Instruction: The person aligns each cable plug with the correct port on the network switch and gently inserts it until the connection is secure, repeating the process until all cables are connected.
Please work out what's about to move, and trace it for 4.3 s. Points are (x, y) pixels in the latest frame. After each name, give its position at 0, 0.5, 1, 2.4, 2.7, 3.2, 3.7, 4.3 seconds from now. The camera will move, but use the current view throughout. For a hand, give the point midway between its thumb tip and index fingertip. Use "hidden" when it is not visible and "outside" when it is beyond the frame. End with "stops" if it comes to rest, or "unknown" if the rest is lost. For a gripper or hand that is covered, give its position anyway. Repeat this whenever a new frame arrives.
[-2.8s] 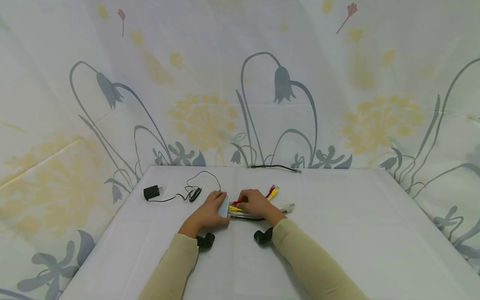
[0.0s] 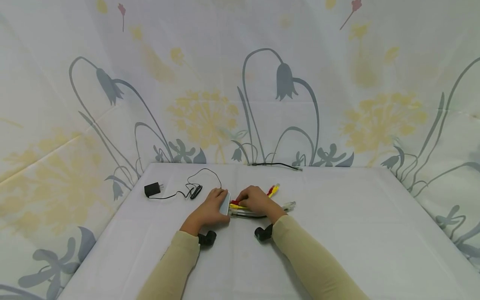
right hand: (240, 202) (240, 202) (240, 203) (239, 202) (239, 201) (241, 201) (245, 195) (255, 180)

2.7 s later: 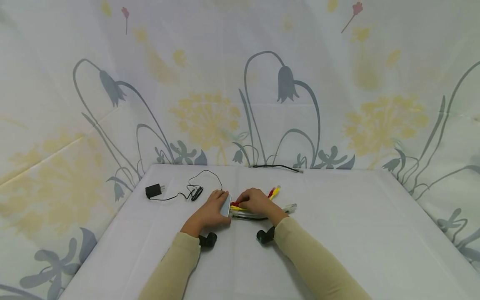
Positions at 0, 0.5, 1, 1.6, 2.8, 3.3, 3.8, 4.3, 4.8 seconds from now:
thin black network cable: (277, 165) (277, 165) (277, 165) (277, 165) (277, 165) (278, 167) (277, 174) (275, 175) (272, 177)
right hand: (240, 203) (241, 203) (246, 196) (256, 182) (265, 167) (265, 169) (262, 176) (257, 177) (254, 178)

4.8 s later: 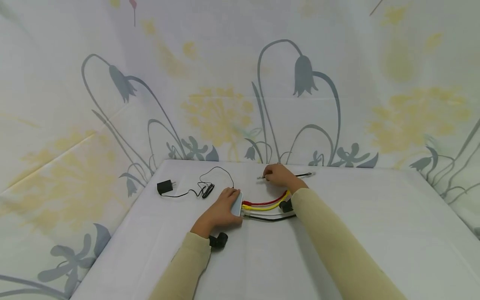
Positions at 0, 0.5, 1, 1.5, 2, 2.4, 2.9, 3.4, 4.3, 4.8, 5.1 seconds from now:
thin black network cable: (286, 177) (285, 179) (282, 183) (280, 186) (277, 191) (276, 194) (274, 197) stops
right hand: (267, 177) (266, 182) (262, 186) (260, 191) (258, 196) (257, 198) (254, 199) stops

